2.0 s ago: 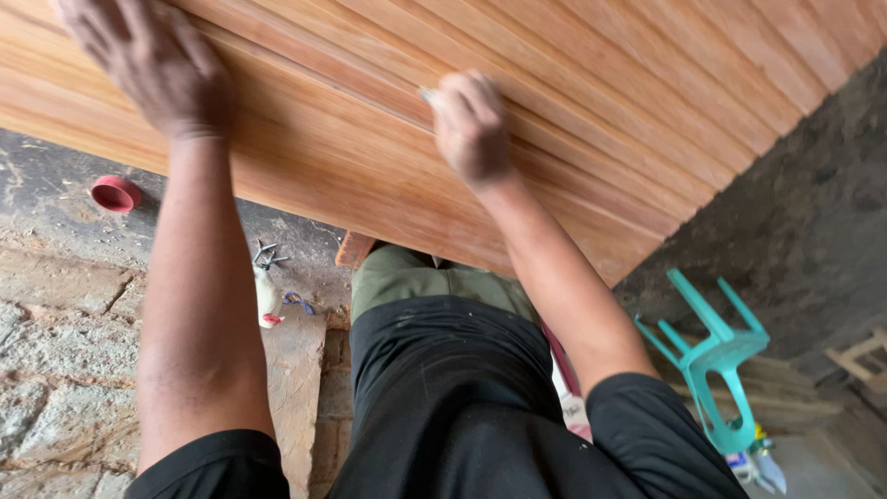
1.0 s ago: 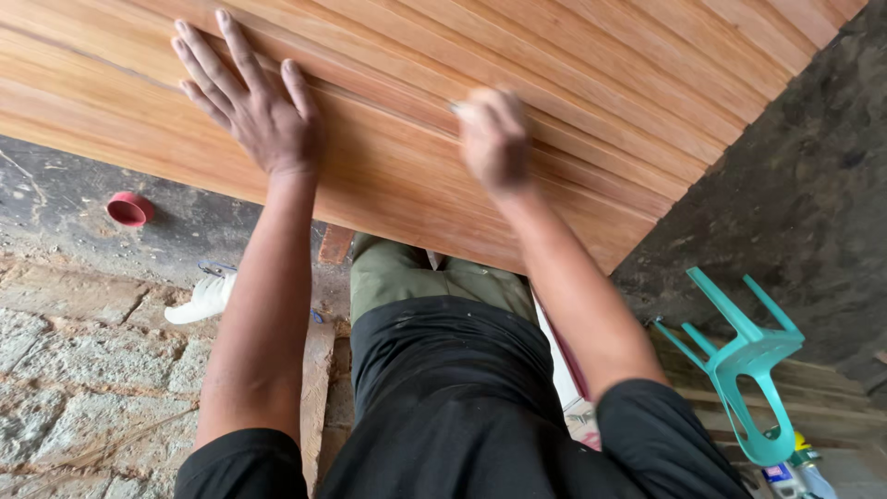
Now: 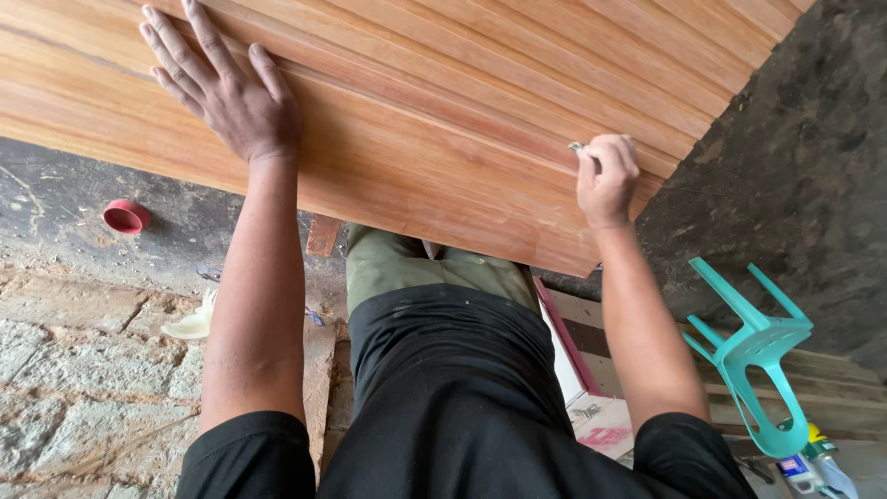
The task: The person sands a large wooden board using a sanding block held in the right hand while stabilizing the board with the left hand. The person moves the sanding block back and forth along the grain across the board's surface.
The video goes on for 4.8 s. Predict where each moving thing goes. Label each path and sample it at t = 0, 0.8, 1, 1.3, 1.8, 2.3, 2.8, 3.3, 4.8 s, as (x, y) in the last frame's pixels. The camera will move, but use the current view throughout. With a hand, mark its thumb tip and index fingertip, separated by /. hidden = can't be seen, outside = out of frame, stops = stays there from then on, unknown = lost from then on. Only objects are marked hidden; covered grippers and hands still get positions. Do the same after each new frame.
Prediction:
small folded gray sandpaper: (578, 148) (475, 104) (563, 138) (450, 94) (374, 62) (538, 130) (692, 198) (613, 232) (576, 232)
left hand: (253, 49)/(181, 1) (251, 49)/outside (257, 46)/(190, 3) (267, 45)/(206, 9) (279, 48)/(208, 3) (272, 41)/outside (350, 87)/(287, 48) (608, 234)/(605, 219) (577, 230)/(574, 215)
right hand: (574, 136)/(580, 146) (488, 109)/(493, 116) (565, 133)/(568, 137) (463, 101)/(465, 107) (374, 62)/(375, 64) (543, 127)/(539, 129) (696, 200)/(697, 202) (621, 207)/(613, 201) (581, 220)/(576, 214)

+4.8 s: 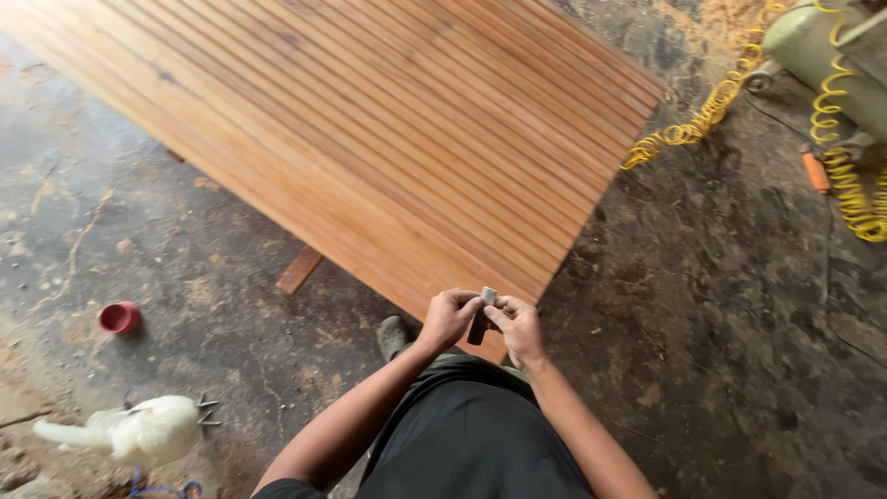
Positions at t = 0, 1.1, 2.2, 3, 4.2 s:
small folded gray sandpaper: (482, 313) (519, 330) (528, 284) (504, 265) (513, 266)
left hand: (478, 299)/(479, 296) (515, 315)/(514, 317) (419, 268)/(397, 252) (423, 276)/(398, 255) (426, 278)/(404, 257)
right hand: (487, 308)/(484, 305) (519, 325)/(518, 325) (536, 289)/(537, 286) (514, 269)/(514, 265) (506, 259)/(504, 257)

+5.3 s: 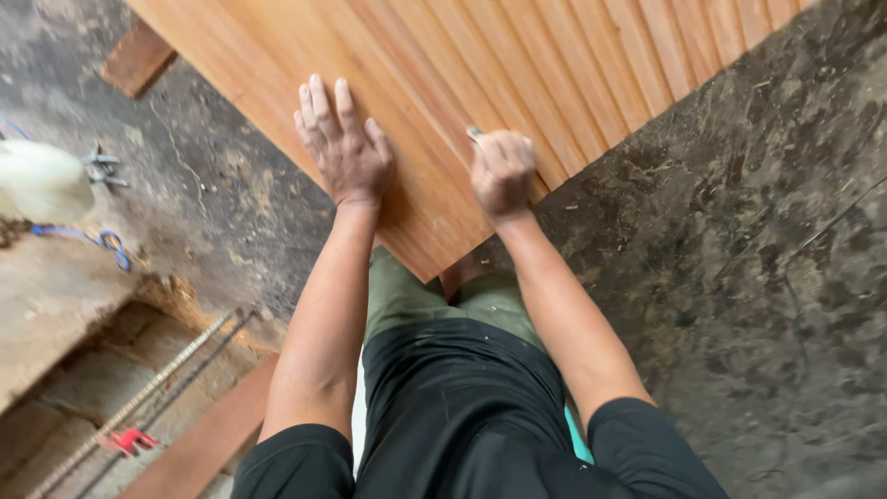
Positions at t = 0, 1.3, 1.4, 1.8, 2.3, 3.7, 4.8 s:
small folded gray sandpaper: (475, 136) (532, 227) (569, 292) (518, 309) (530, 187) (478, 117) (457, 79)
left hand: (370, 126)/(338, 82) (356, 129)/(326, 76) (366, 140)/(351, 78) (449, 140)/(483, 100) (440, 143)/(473, 104) (416, 90)/(449, 53) (416, 90)/(446, 46)
right hand: (478, 148)/(480, 147) (535, 231)/(535, 237) (570, 299)/(569, 298) (522, 314)/(525, 312) (530, 194)/(533, 189) (483, 116)/(474, 120) (462, 78)/(457, 80)

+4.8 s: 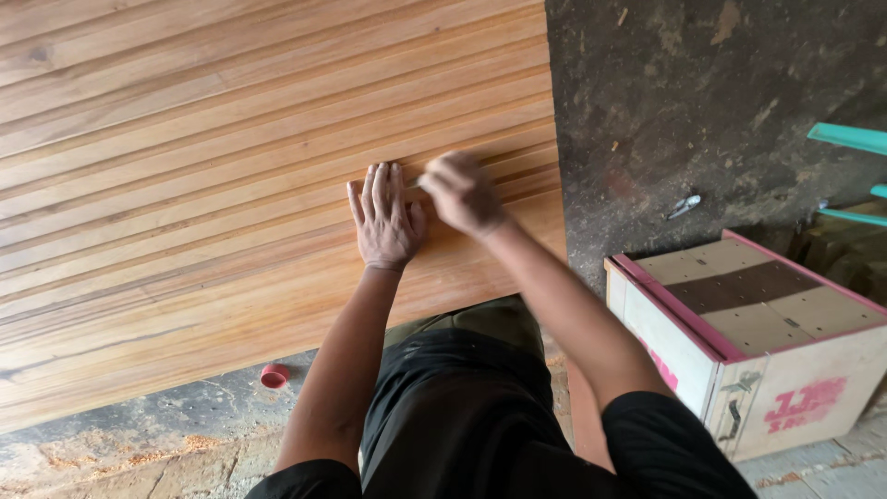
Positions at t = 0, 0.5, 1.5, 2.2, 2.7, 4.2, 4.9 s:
small folded gray sandpaper: (420, 182) (437, 172) (473, 166) (482, 163) (444, 179) (354, 196) (420, 180)
left hand: (416, 201)/(394, 163) (418, 202)/(396, 165) (418, 203)/(397, 165) (177, 206)/(119, 206) (192, 215)/(138, 217) (200, 197)/(140, 195) (192, 206)/(132, 204)
right hand: (421, 177)/(421, 182) (439, 158)/(442, 166) (475, 154)/(476, 166) (491, 152)/(488, 158) (448, 173)/(445, 177) (357, 200)/(356, 203) (429, 179)/(425, 181)

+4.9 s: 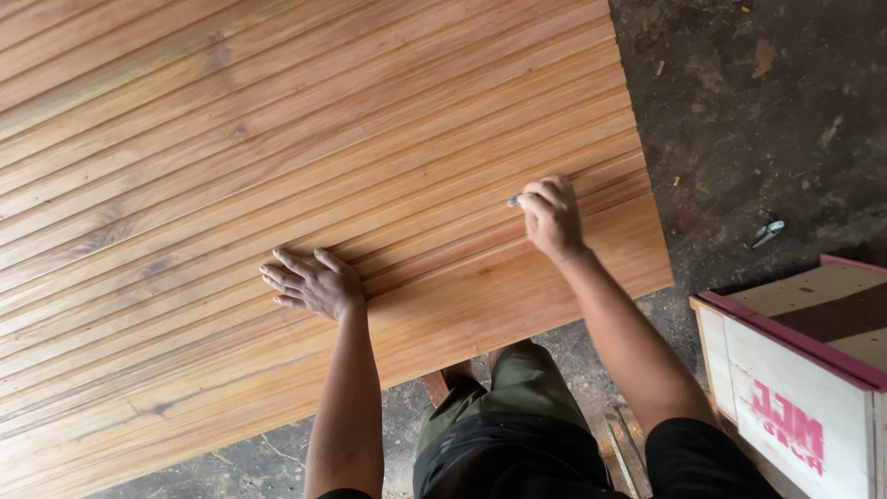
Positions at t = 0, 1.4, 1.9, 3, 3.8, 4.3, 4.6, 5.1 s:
small folded gray sandpaper: (516, 201) (435, 225) (493, 209) (517, 196) (548, 183) (537, 188) (571, 183) (455, 223)
left hand: (317, 250)/(272, 251) (428, 234)/(431, 227) (480, 214)/(484, 214) (509, 199)/(513, 199) (555, 174)/(559, 173) (543, 198)/(551, 185) (579, 185)/(581, 177) (458, 225)/(463, 219)
right hand: (523, 200)/(521, 201) (545, 205)/(591, 188) (540, 211)/(587, 193) (537, 212)/(583, 196) (533, 211)/(583, 189) (534, 214)/(580, 197) (533, 215)/(584, 196) (542, 214)/(586, 196)

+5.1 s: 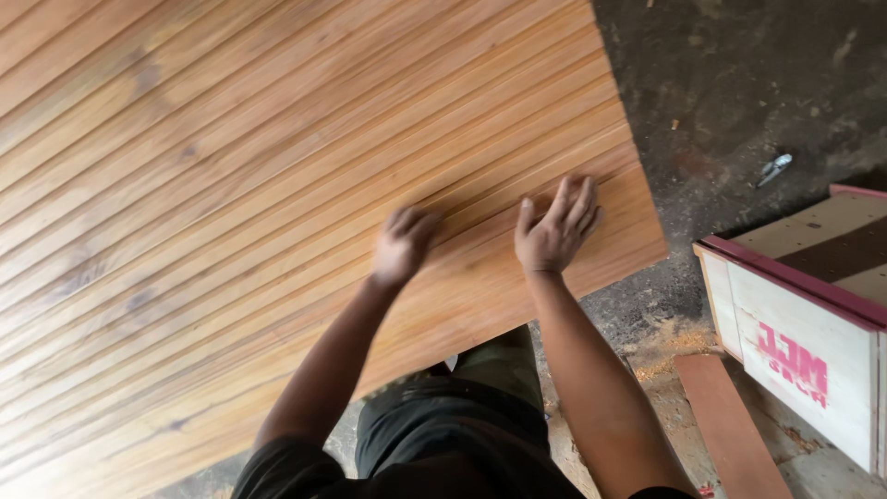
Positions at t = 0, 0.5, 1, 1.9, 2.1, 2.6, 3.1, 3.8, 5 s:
small folded gray sandpaper: (434, 219) (431, 218) (466, 202) (313, 274) (389, 240) (346, 264) (340, 270) (388, 245) (408, 218)
left hand: (438, 221)/(441, 214) (428, 228)/(433, 219) (465, 212)/(470, 202) (313, 273)/(317, 271) (387, 242)/(388, 243) (352, 274)/(356, 261) (343, 278)/(346, 271) (395, 255)/(394, 242) (416, 239)/(416, 229)
right hand: (527, 195)/(571, 172) (537, 191)/(578, 170) (539, 192)/(580, 170) (495, 194)/(546, 170) (412, 234)/(457, 201) (422, 239)/(456, 208) stops

